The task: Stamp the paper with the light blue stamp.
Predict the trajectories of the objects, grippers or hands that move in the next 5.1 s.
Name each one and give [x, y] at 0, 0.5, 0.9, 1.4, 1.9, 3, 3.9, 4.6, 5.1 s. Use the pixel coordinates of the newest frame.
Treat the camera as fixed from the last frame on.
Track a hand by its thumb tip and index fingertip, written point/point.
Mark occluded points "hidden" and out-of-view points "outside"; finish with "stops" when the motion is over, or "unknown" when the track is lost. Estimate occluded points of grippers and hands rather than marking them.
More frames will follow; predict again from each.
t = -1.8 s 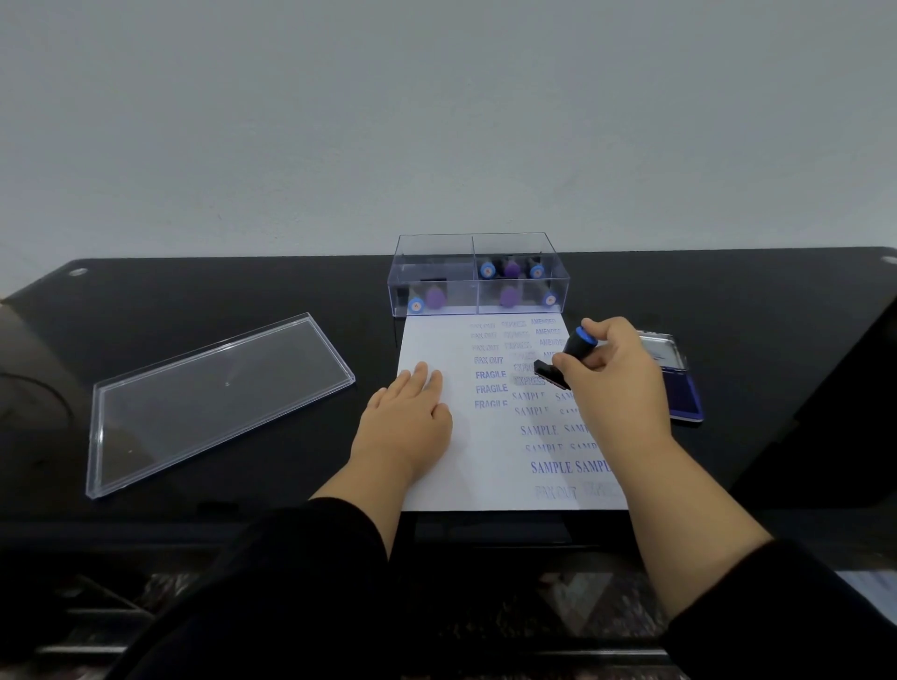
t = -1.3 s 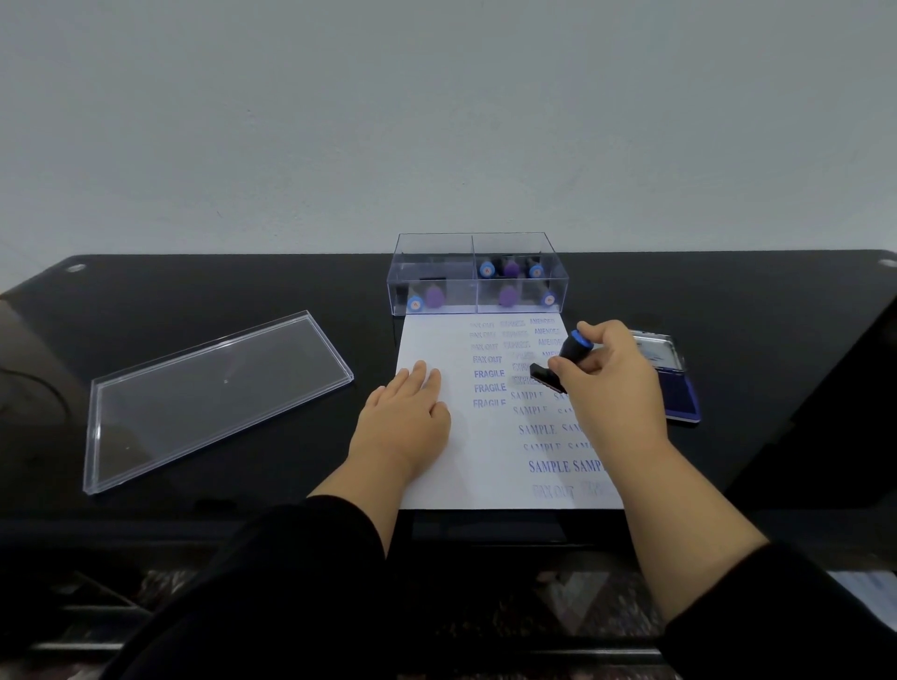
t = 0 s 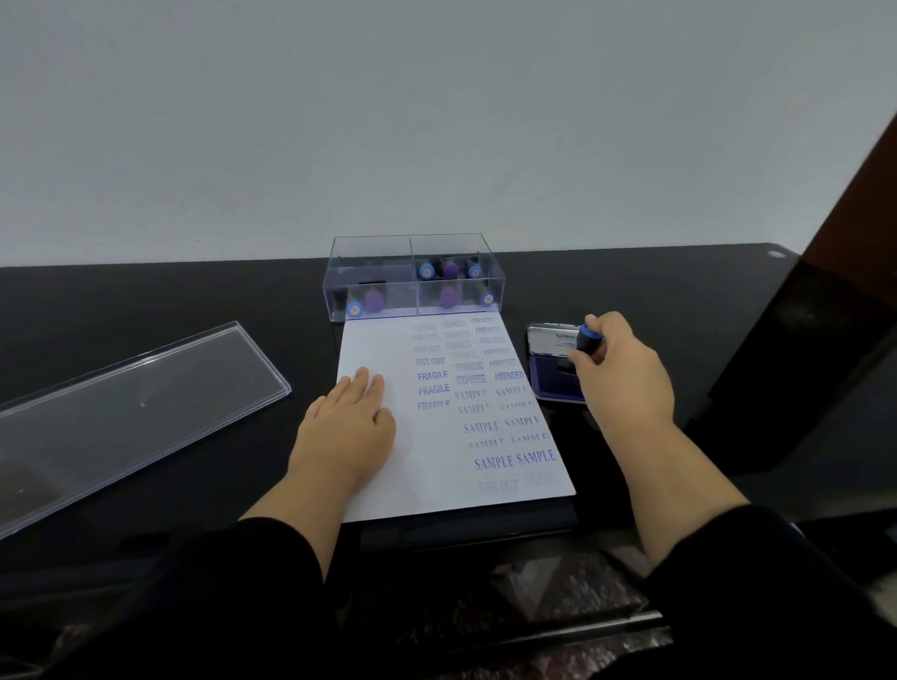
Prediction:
black stamp with light blue cap: [584, 349] [582, 358] [581, 356] [487, 371] [442, 390] [440, 394] [510, 352] stops
right hand: [577, 348]/[586, 322] [581, 360]/[582, 336] [579, 358]/[585, 333] [478, 374]/[481, 343] [436, 391]/[430, 363] [436, 395]/[430, 370] [500, 352]/[510, 321] stops

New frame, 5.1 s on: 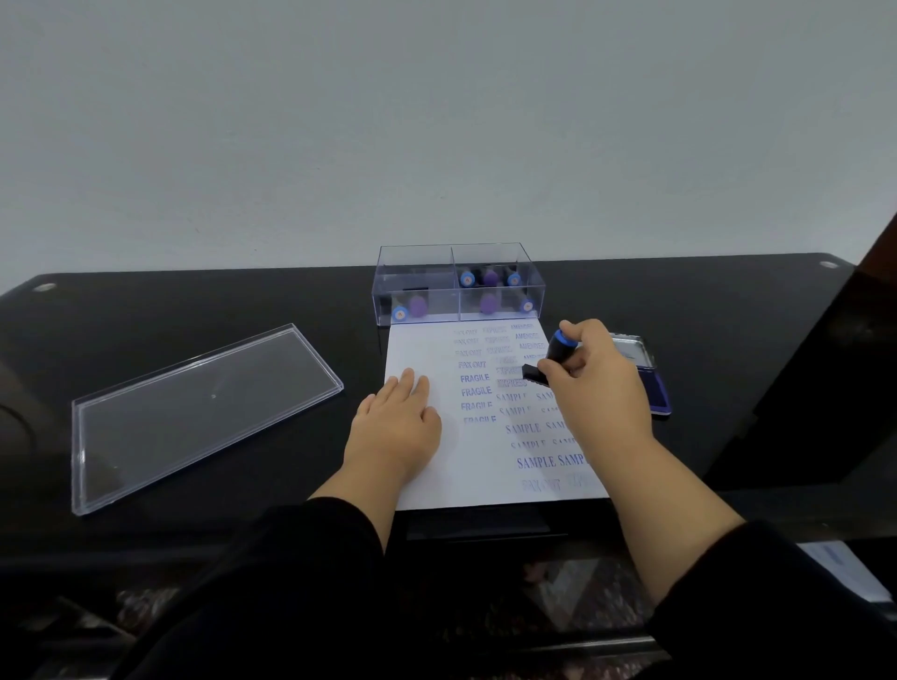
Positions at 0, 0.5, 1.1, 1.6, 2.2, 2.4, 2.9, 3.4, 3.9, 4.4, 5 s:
black stamp with light blue cap: [556, 353] [556, 359] [616, 354] [616, 360] [617, 361] [617, 361] [589, 357] [503, 394] [487, 413] stops
right hand: [547, 355]/[557, 327] [546, 362]/[554, 337] [613, 356]/[617, 330] [615, 365]/[617, 342] [615, 366]/[617, 343] [615, 366]/[620, 343] [584, 359]/[589, 338] [495, 395]/[494, 369] [480, 414]/[477, 391] stops

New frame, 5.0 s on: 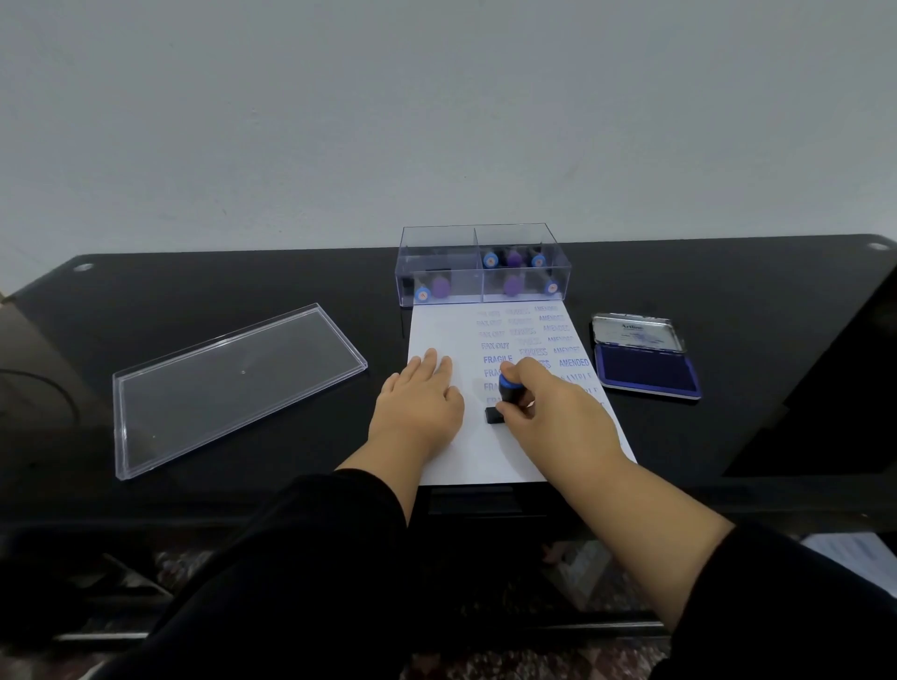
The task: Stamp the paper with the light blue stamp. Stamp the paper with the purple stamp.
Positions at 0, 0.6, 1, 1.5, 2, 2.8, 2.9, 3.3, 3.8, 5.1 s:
black stamp with light blue cap: [510, 393] [510, 392] [513, 391] [558, 357] [557, 345] [531, 269] [521, 248] [480, 214] [456, 236] [465, 263]
left hand: [447, 379]/[443, 347] [447, 379]/[442, 348] [447, 379]/[443, 348] [446, 379]/[443, 348] [447, 381]/[437, 347] [435, 319]/[415, 281] [428, 293]/[409, 256] [413, 245]/[406, 223] [416, 257]/[416, 238] [413, 257]/[416, 237]
right hand: [502, 397]/[500, 377] [503, 396]/[498, 374] [505, 391]/[502, 367] [546, 360]/[557, 328] [543, 346]/[553, 309] [522, 270]/[529, 250] [511, 252]/[515, 235] [476, 212]/[468, 207] [449, 233]/[451, 229] [450, 262]/[461, 260]

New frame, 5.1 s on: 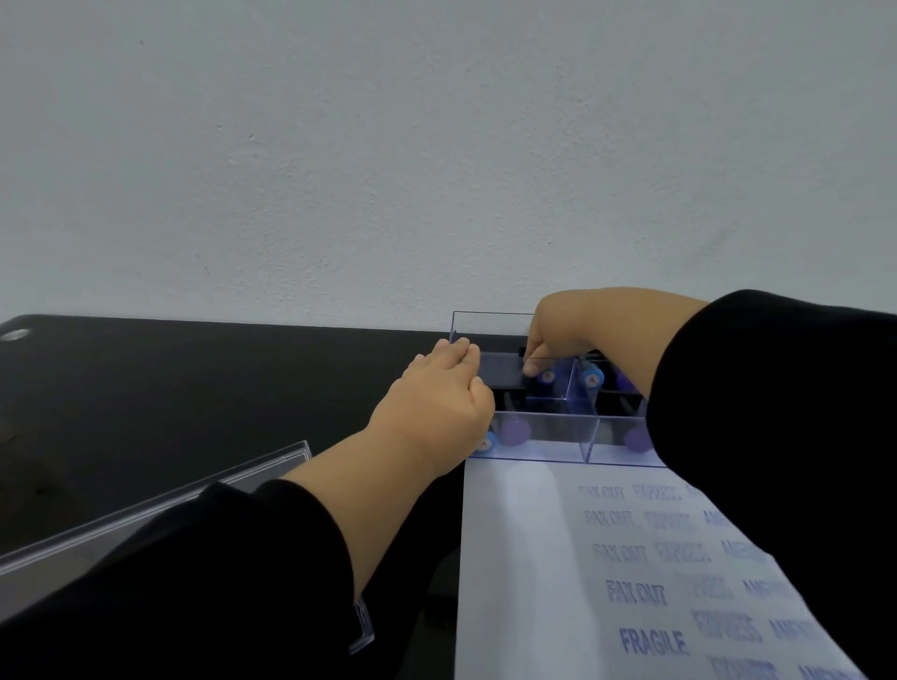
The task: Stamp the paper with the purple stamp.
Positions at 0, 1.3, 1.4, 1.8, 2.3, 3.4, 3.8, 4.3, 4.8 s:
black stamp with purple cap: [513, 423] [519, 423] [520, 421] [547, 383] [619, 399] outside outside outside outside
left hand: [470, 370]/[473, 333] [469, 371]/[472, 334] [470, 372]/[472, 334] [471, 364]/[465, 325] [522, 453]/[463, 370] outside/[536, 642] outside/[536, 640] outside/[536, 641] outside/[536, 643]
right hand: [522, 372]/[537, 364] [505, 395]/[492, 414] [506, 398]/[492, 417] [537, 353]/[516, 379] [572, 386]/[585, 404] outside outside outside outside

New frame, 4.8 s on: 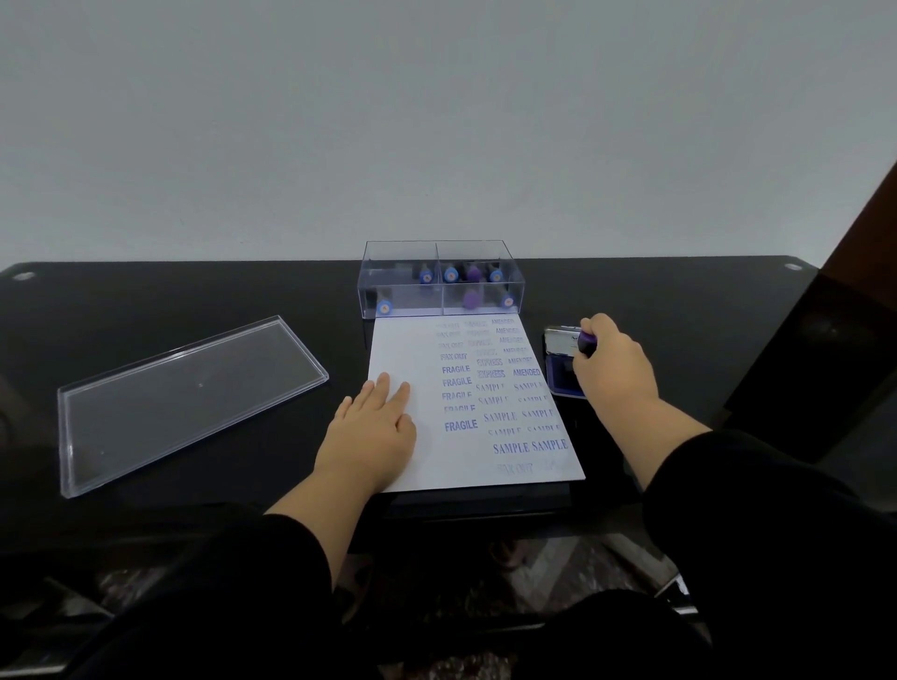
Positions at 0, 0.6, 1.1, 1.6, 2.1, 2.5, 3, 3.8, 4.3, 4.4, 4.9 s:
black stamp with purple cap: [586, 349] [539, 361] [483, 397] [474, 413] [469, 418] [469, 418] [519, 383] stops
right hand: [582, 351]/[587, 325] [530, 364]/[530, 338] [471, 401]/[471, 363] [461, 420]/[458, 379] [459, 423]/[454, 383] [458, 421]/[452, 382] [502, 389]/[511, 354] [502, 390]/[509, 354] [499, 392]/[506, 356] [499, 391]/[506, 354] [505, 384]/[512, 344]

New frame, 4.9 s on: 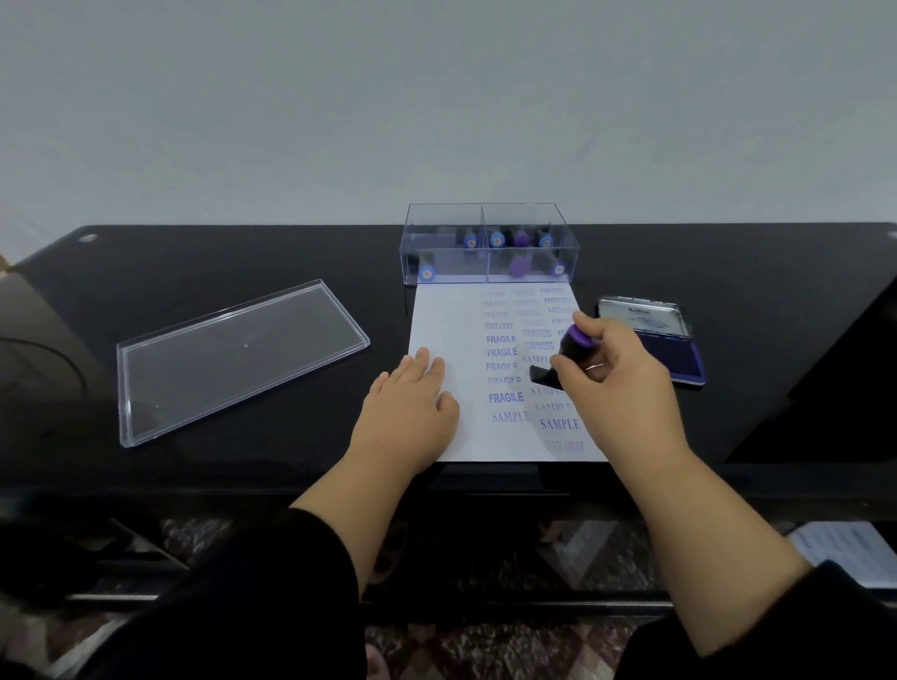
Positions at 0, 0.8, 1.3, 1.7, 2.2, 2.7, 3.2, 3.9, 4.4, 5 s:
black stamp with purple cap: [573, 351] [602, 340] [652, 320] [668, 324] [664, 332] [665, 333] [626, 334] [534, 402] [524, 410] [523, 410]
right hand: [559, 354]/[569, 311] [586, 344]/[600, 303] [636, 322]/[652, 283] [661, 327]/[667, 295] [661, 334]/[668, 299] [662, 340]/[668, 301] [616, 341]/[620, 308] [524, 410]/[519, 369] [516, 416]/[506, 370] [516, 418]/[506, 372]

